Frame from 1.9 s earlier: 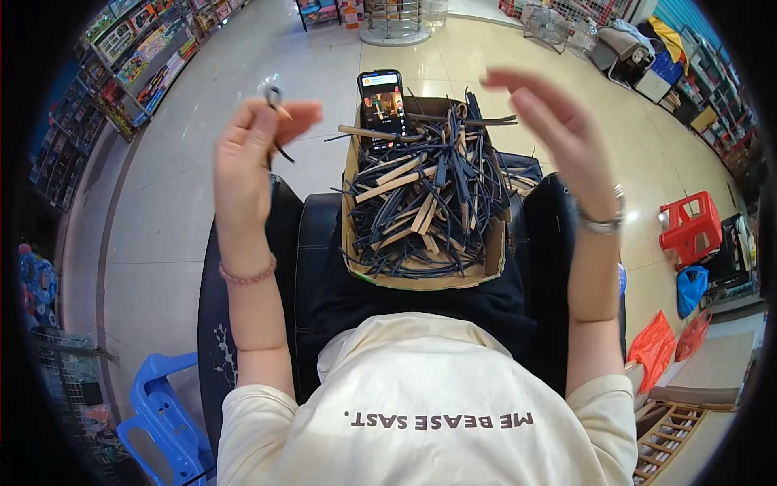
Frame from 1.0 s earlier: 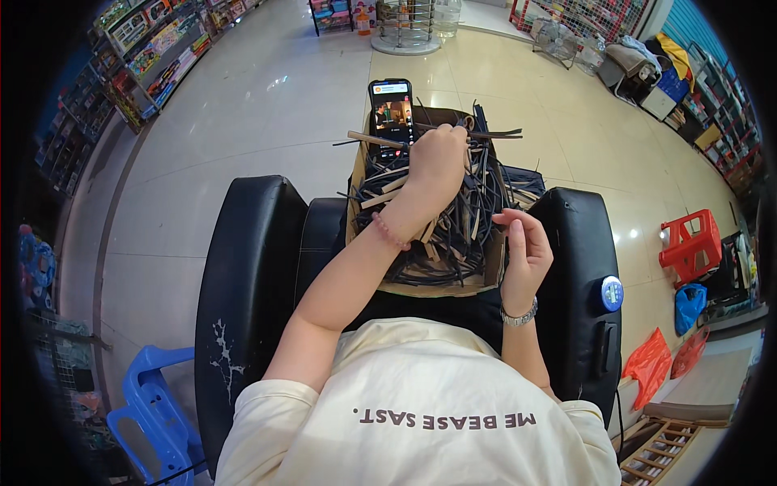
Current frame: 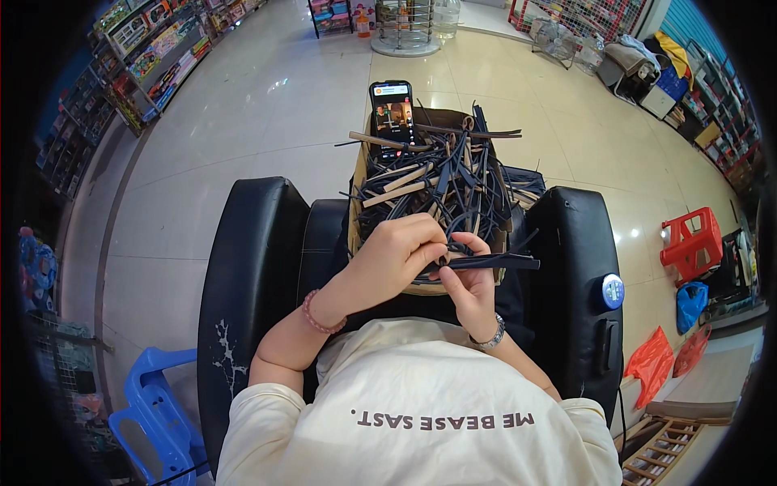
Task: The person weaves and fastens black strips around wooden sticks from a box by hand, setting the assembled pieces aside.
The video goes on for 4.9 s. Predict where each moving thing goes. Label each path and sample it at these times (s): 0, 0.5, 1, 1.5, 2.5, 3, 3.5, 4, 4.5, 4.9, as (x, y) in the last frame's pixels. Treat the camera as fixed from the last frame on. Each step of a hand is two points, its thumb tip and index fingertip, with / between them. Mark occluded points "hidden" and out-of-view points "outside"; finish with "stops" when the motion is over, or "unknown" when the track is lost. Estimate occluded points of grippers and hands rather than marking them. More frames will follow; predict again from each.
bundle of long black and tan strips with ties: (471, 261) (479, 256) (465, 260) (465, 250) (464, 270) stops
left hand: (438, 249)/(436, 247) (438, 236)/(434, 234) (445, 248)/(441, 247) (449, 247)/(456, 260) (438, 266)/(449, 251) (435, 249)/(434, 249) (440, 267)/(431, 258) (434, 278)/(431, 265) (447, 275)/(434, 262) (453, 276)/(447, 251)
right hand: (441, 269)/(456, 235) (456, 262)/(472, 241) (447, 263)/(462, 245) (463, 260)/(457, 240) (456, 263)/(448, 251) (440, 268)/(433, 261) (440, 266)/(432, 255) (439, 271)/(432, 267) (446, 272)/(440, 265) (451, 272)/(443, 263)

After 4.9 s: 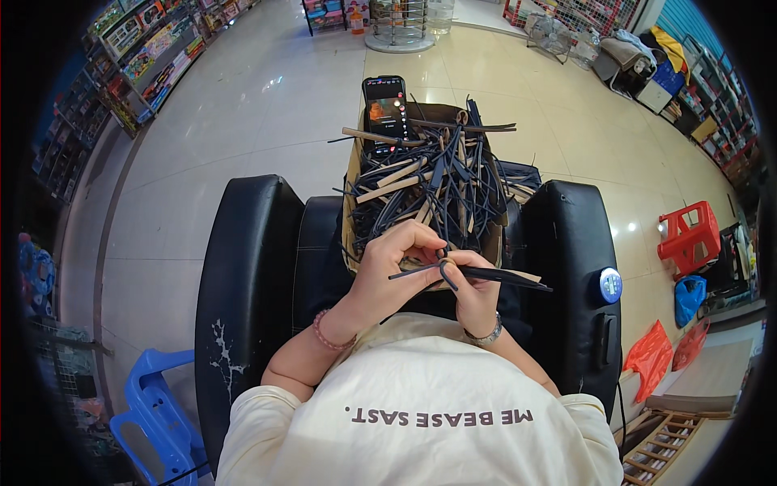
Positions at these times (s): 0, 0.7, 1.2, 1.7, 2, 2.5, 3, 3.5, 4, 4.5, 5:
bundle of long black and tan strips with ties: (456, 269) (452, 268) (439, 275) (435, 275) (441, 271) (440, 272) (441, 269) (439, 267) (447, 269) stops
left hand: (448, 271)/(442, 246) (420, 243)/(429, 242) (408, 214)/(419, 227) (392, 203)/(405, 209) (411, 247)/(428, 226) (419, 263)/(436, 240) (408, 239)/(419, 221) (432, 276)/(427, 255) (431, 267)/(419, 265) (435, 269)/(431, 254) (418, 244)/(427, 240)
right hand: (446, 267)/(438, 258) (446, 266)/(439, 263) (432, 276)/(424, 274) (430, 275)/(422, 274) (433, 272)/(426, 267) (433, 274)/(422, 265) (436, 271)/(425, 264) (433, 266)/(426, 258) (431, 269)/(425, 266) (437, 269)/(431, 265) (446, 262)/(438, 261)

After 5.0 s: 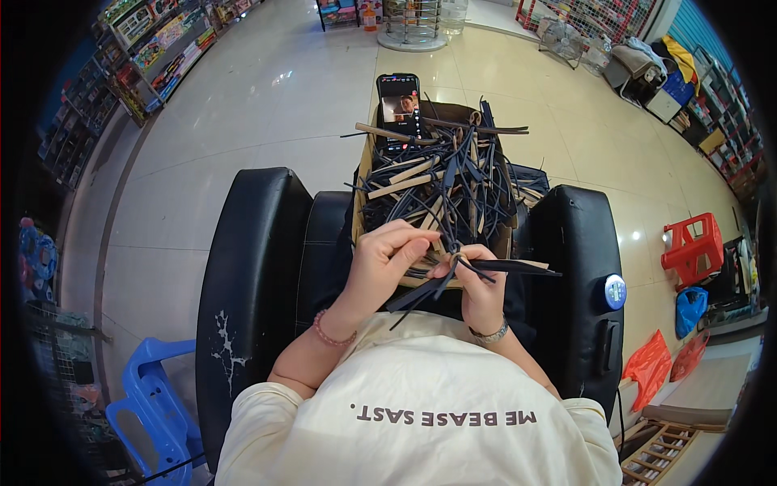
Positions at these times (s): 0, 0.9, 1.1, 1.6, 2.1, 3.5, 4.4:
bundle of long black and tan strips with ties: (459, 264) (440, 275) (448, 268) (451, 264) stops
left hand: (429, 242)/(437, 238) (407, 209)/(412, 204) (418, 245)/(437, 224) (432, 252)/(448, 236) (431, 257)/(451, 235) (441, 243)/(443, 239) (444, 244)/(438, 242)
right hand: (455, 261)/(448, 260) (434, 275)/(426, 272) (442, 272)/(432, 264) (446, 267)/(434, 260) (444, 266)/(435, 261) (439, 268)/(438, 252) (447, 260)/(442, 248)

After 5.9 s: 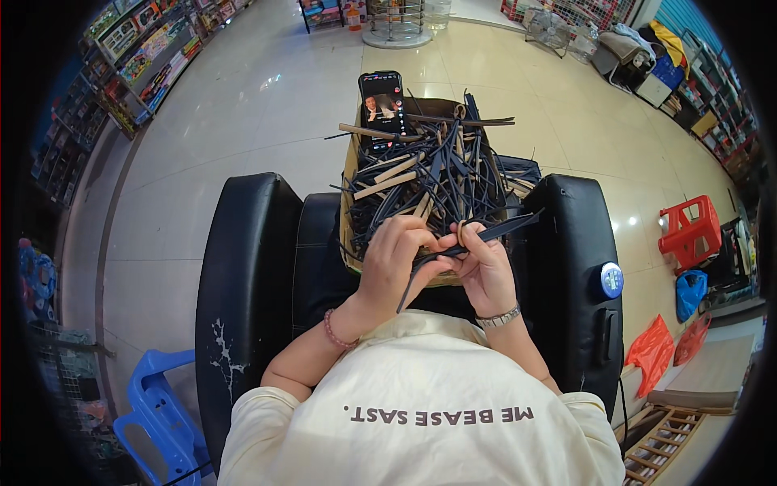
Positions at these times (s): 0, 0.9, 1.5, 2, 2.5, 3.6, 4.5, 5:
bundle of long black and tan strips with ties: (469, 239) (467, 236) (479, 230) (474, 229) (455, 246) (446, 254) (445, 261) (442, 275)
left hand: (448, 264)/(433, 242) (456, 250)/(458, 242) (466, 237)/(461, 233) (454, 246)/(444, 238) (430, 251)/(430, 243) (425, 243)/(423, 240) (421, 244)/(414, 243) (450, 241)/(442, 244)
right hand: (471, 227)/(459, 228) (470, 225)/(459, 224) (475, 223)/(475, 213) (473, 222)/(466, 218) (455, 235)/(444, 243) (440, 245)/(433, 252) (429, 260)/(433, 240) (426, 280)/(412, 267)

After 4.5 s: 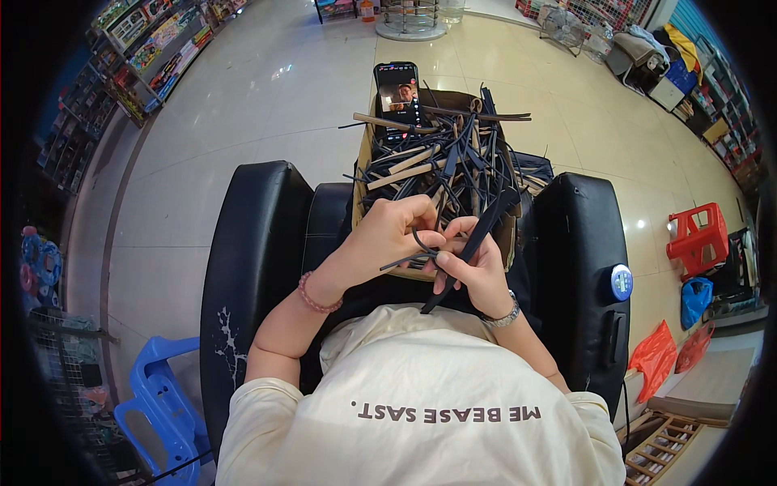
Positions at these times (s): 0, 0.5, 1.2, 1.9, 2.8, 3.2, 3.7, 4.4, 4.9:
bundle of long black and tan strips with ties: (458, 255) (455, 269) (453, 252) (461, 262) (455, 270) (454, 272) (484, 246) (460, 258) (456, 259)
left hand: (435, 238)/(428, 236) (464, 236)/(456, 238) (437, 292)/(447, 283) (434, 286)/(444, 274) (423, 275)/(435, 273) (425, 275)/(435, 271) (423, 263)/(422, 259) (406, 232)/(405, 215) (437, 248)/(430, 241)
right hand: (442, 254)/(447, 233) (439, 274)/(425, 261) (427, 298)/(424, 301) (436, 283)/(428, 281) (433, 281)/(416, 247) (435, 277)/(421, 238) (477, 238)/(473, 202) (450, 254)/(449, 216) (442, 261)/(445, 217)

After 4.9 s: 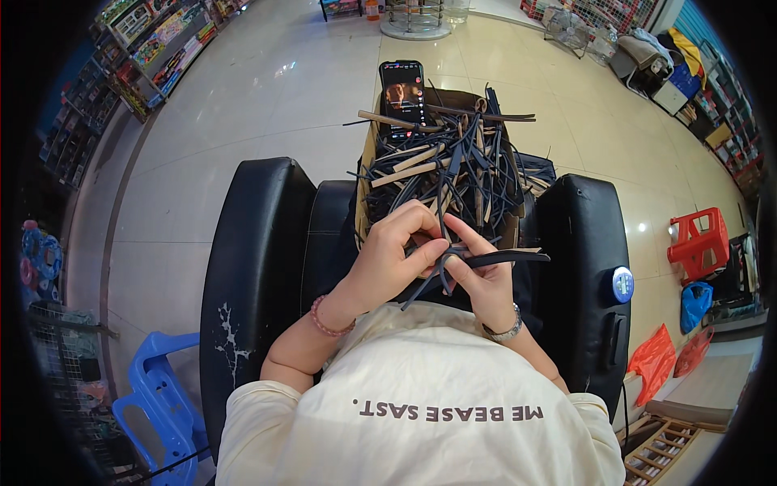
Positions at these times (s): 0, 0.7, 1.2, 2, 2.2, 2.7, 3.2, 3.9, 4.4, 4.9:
bundle of long black and tan strips with ties: (459, 258) (461, 258) (465, 259) (477, 243) (490, 238) (462, 248) (464, 242) (455, 262) (454, 261) (460, 254)
left hand: (441, 246)/(433, 239) (441, 253)/(443, 244) (444, 253)/(452, 247) (436, 264)/(434, 256) (444, 278)/(444, 280) (415, 222)/(424, 196) (430, 275)/(427, 270) (428, 276)/(424, 276) (440, 269)/(455, 243) (416, 241)/(431, 250)
right hand: (445, 260)/(449, 215) (445, 255)/(443, 217) (454, 254)/(446, 217) (473, 239)/(481, 196) (487, 231)/(499, 189) (459, 251)/(461, 204) (464, 246)/(466, 200) (453, 273)/(450, 217) (442, 262)/(446, 213) (447, 263)/(460, 212)

